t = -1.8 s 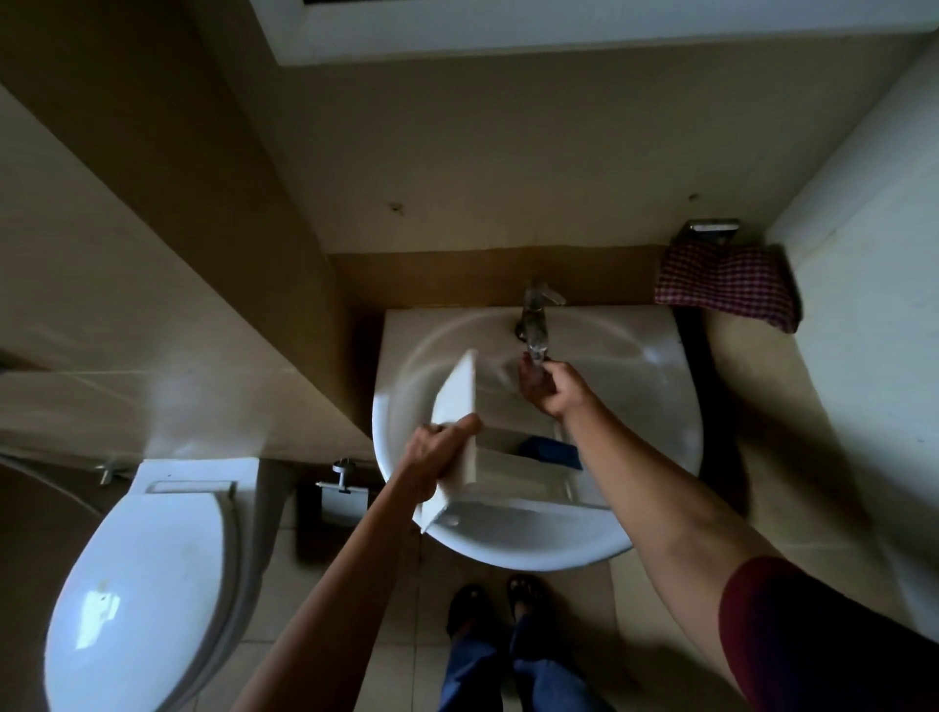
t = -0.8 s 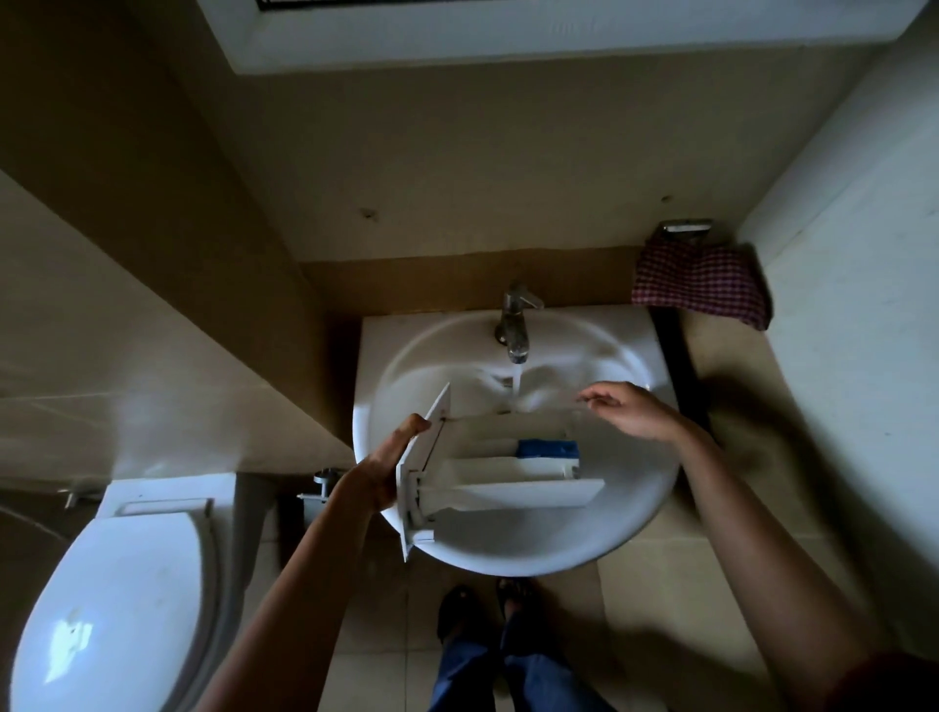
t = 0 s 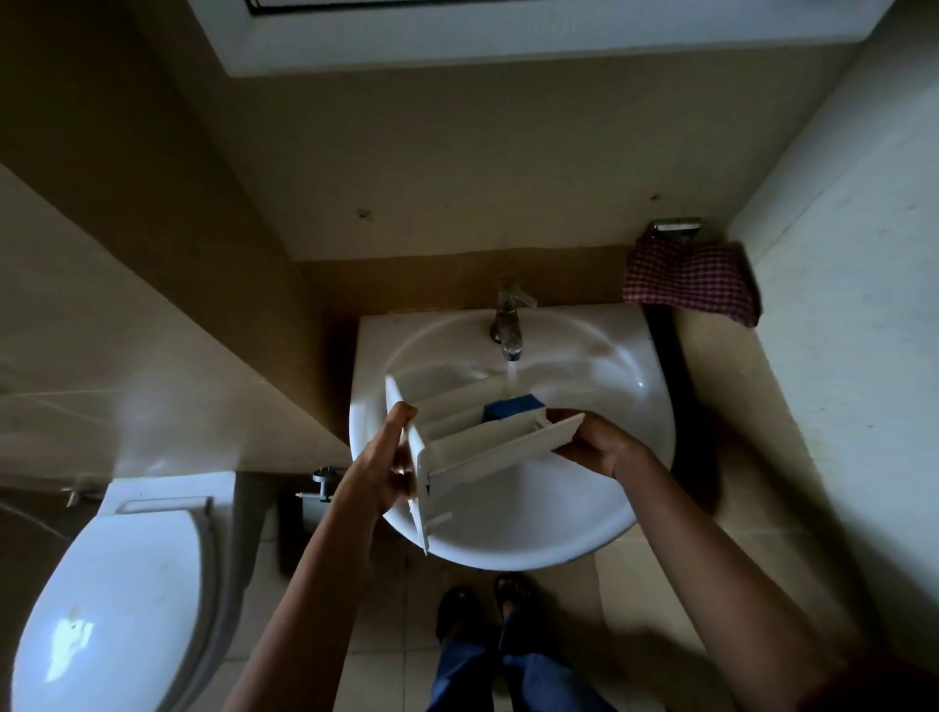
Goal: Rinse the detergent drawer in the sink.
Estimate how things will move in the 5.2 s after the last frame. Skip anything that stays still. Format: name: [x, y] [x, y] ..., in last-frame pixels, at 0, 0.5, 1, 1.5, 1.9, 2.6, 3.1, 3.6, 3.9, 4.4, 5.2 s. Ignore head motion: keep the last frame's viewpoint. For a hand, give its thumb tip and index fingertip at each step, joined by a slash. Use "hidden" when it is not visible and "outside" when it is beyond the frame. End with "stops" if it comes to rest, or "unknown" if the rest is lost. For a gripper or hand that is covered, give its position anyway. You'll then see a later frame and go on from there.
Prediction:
white detergent drawer: [472, 437] [472, 424] [485, 413] [478, 403] [477, 412] [484, 423] [492, 410] [492, 424] [490, 424] [491, 433] [490, 436]
left hand: [422, 408]/[432, 439] [410, 402]/[438, 431] [392, 381]/[414, 428] [398, 357]/[411, 371] [420, 385]/[397, 379] [433, 408]/[427, 398] [441, 389]/[442, 395] [446, 411]/[445, 418] [449, 408]/[442, 422] [458, 404]/[451, 416] [458, 408]/[450, 416]
right hand: [543, 417]/[533, 410] [541, 403]/[529, 395] [553, 406]/[539, 405] [561, 383]/[552, 425] [545, 432]/[558, 431] [550, 459]/[553, 449] [548, 419]/[551, 414] [553, 432]/[555, 427] [564, 376]/[559, 372] [521, 374]/[506, 365] [518, 404]/[512, 402]

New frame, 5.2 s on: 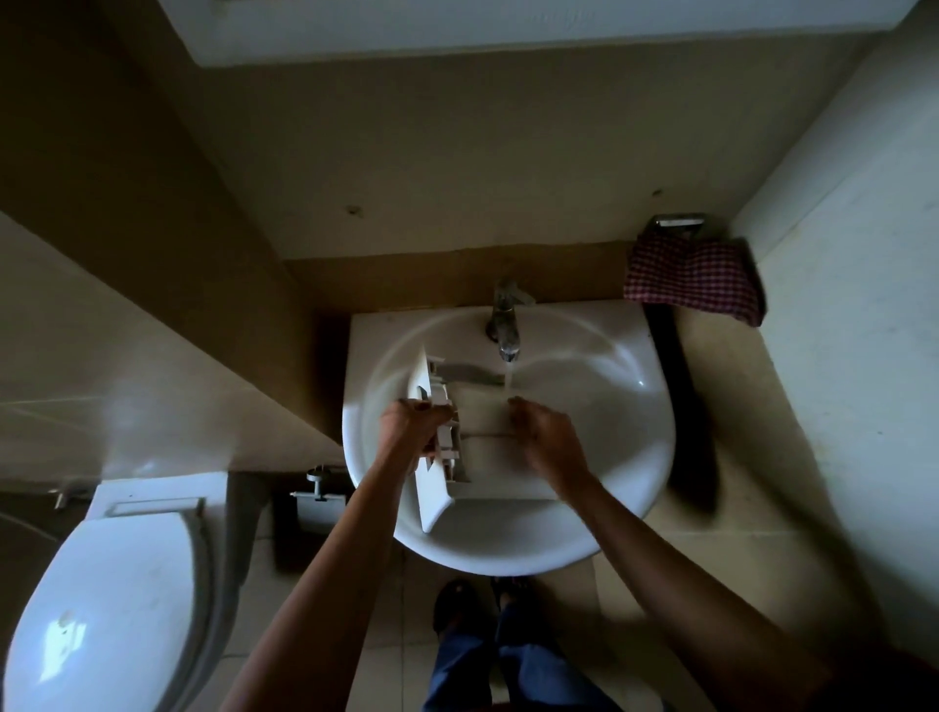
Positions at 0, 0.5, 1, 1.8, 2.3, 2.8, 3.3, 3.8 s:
white detergent drawer: [487, 440] [487, 441] [487, 432] [483, 443] [487, 456] [496, 464] [499, 465] [506, 468]
left hand: [454, 412]/[446, 420] [453, 409]/[446, 418] [455, 410]/[444, 418] [453, 413]/[443, 416] [449, 419]/[446, 426] [451, 429]/[454, 429] [455, 414]/[458, 429] [454, 404]/[465, 428]
right hand: [515, 407]/[510, 403] [516, 368]/[505, 355] [461, 468]/[457, 429] [513, 371]/[506, 365] [508, 374]/[499, 365] [481, 392]/[474, 390] [509, 367]/[502, 358] [473, 411]/[462, 420]

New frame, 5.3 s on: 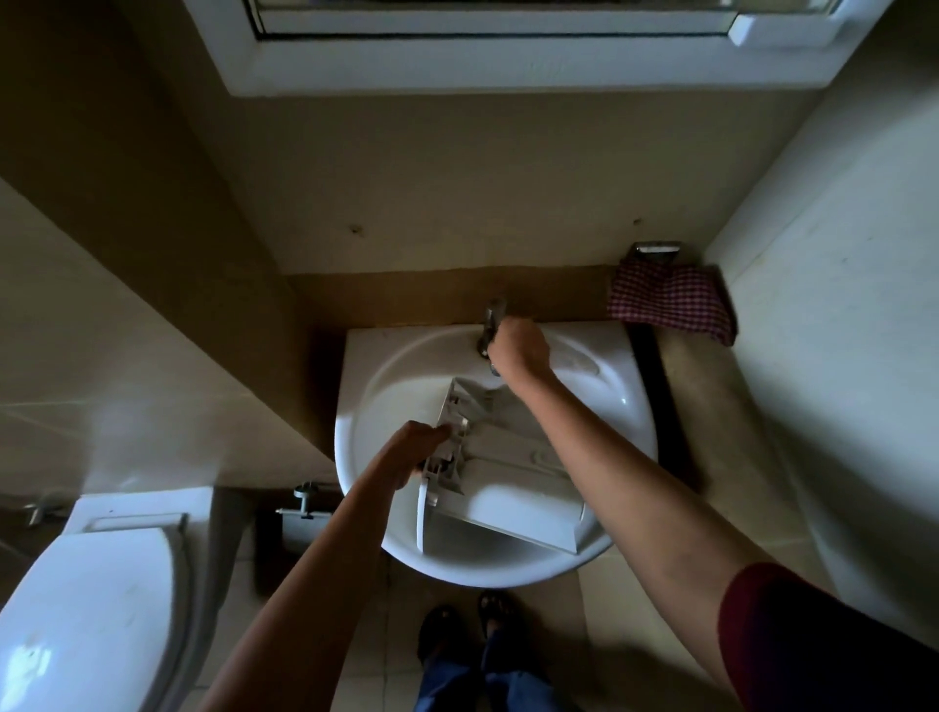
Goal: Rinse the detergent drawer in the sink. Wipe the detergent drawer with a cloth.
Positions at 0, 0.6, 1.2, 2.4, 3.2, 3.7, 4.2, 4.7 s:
white detergent drawer: [496, 473] [493, 461] [440, 453] [448, 394] [435, 402] [451, 418] [449, 425] [392, 469]
red checkered cloth: [671, 298] [671, 298] [671, 298] [671, 298] [671, 298] [671, 298] [651, 287] [532, 300]
left hand: [455, 426]/[444, 448] [433, 418]/[433, 429] [419, 389]/[422, 387] [365, 389]/[419, 371] [467, 374]/[446, 381] [488, 386]/[455, 383] [470, 386]/[453, 390] [398, 431]/[390, 437]
right hand: [503, 336]/[502, 337] [500, 390]/[504, 386] [448, 329]/[474, 354] [471, 378]/[455, 366] [502, 364]/[510, 349] [643, 324]/[655, 281] [665, 298]/[657, 279] [582, 264]/[576, 247]

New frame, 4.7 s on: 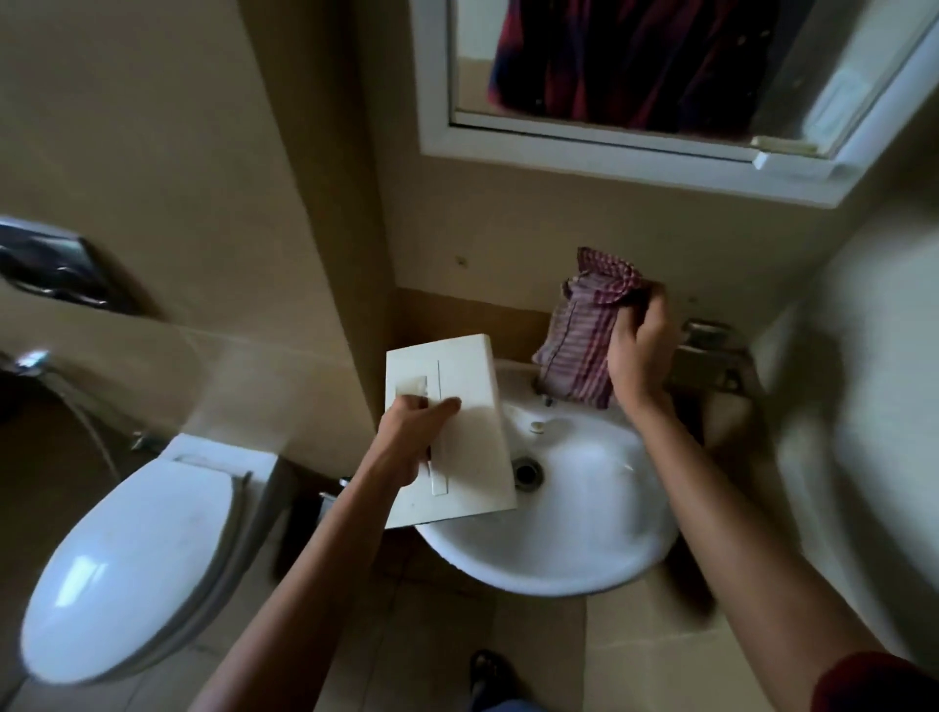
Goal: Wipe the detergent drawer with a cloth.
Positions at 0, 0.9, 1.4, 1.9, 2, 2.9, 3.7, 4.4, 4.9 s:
white detergent drawer: [448, 432] outside outside hidden hidden hidden hidden hidden hidden
red checkered cloth: [587, 329] outside outside outside outside hidden outside outside hidden
left hand: [461, 401]/[452, 410] outside unknown
right hand: [631, 306]/[629, 294] outside outside outside outside unknown

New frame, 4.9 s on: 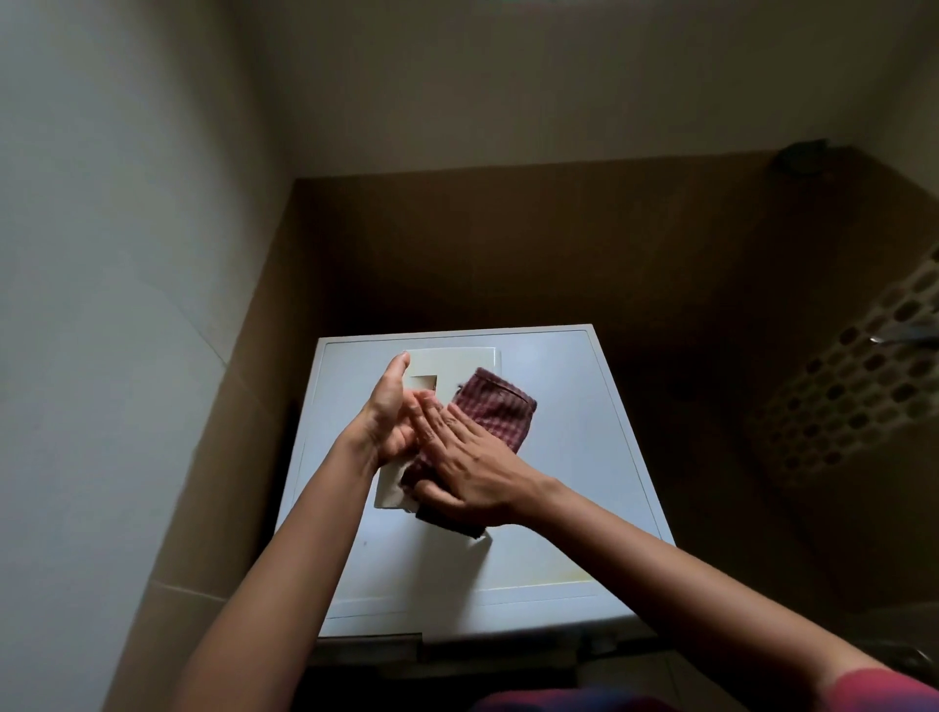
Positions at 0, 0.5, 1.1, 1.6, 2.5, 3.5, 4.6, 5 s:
white detergent drawer: [439, 433] [439, 433] [444, 436] [447, 428] [432, 430] [448, 428] [452, 445] [458, 441]
red checkered cloth: [472, 443] [458, 425] [470, 383] [461, 442] [487, 392] [522, 399] [498, 410] [495, 430]
left hand: [416, 356]/[457, 399] [422, 358]/[459, 408] [435, 366]/[473, 397] [428, 351]/[462, 400] [446, 370]/[453, 394] [493, 389]/[458, 403] [479, 410]/[467, 413] [374, 413]/[371, 428]
right hand: [416, 469]/[419, 397] [428, 419]/[468, 365] [462, 369]/[474, 334] [445, 440]/[456, 381] [481, 364]/[497, 350] [520, 375]/[512, 392] [457, 382]/[468, 396] [482, 390]/[488, 404]

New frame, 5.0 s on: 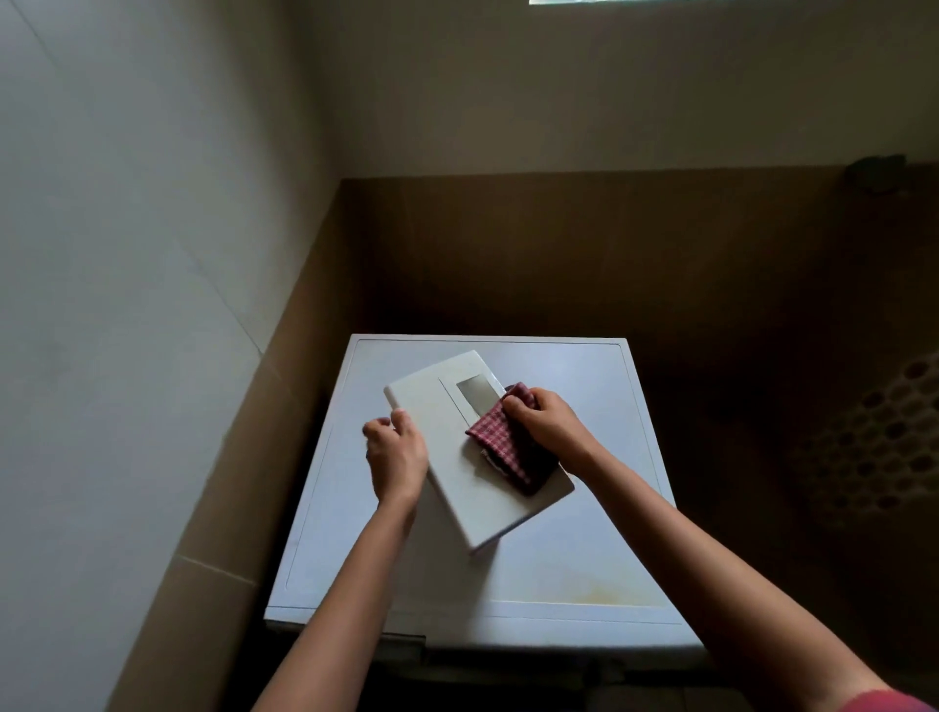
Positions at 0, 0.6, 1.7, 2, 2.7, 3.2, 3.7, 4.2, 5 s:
red checkered cloth: [514, 440] [476, 375] [542, 471] [503, 406] [462, 402] [477, 484] [457, 395] [475, 497] [485, 386]
left hand: [395, 413]/[391, 427] [411, 388]/[419, 395] [417, 383]/[428, 394] [414, 387]/[427, 400] [394, 387]/[412, 398] [398, 391]/[426, 408] [406, 391]/[421, 392] [402, 393]/[420, 397] [427, 378]/[431, 399]
right hand: [503, 399]/[509, 413] [472, 345]/[492, 349] [519, 453]/[502, 416] [485, 383]/[483, 345] [432, 430]/[419, 389] [464, 498]/[436, 455] [424, 379]/[425, 343] [455, 505]/[435, 453] [463, 360]/[460, 335]

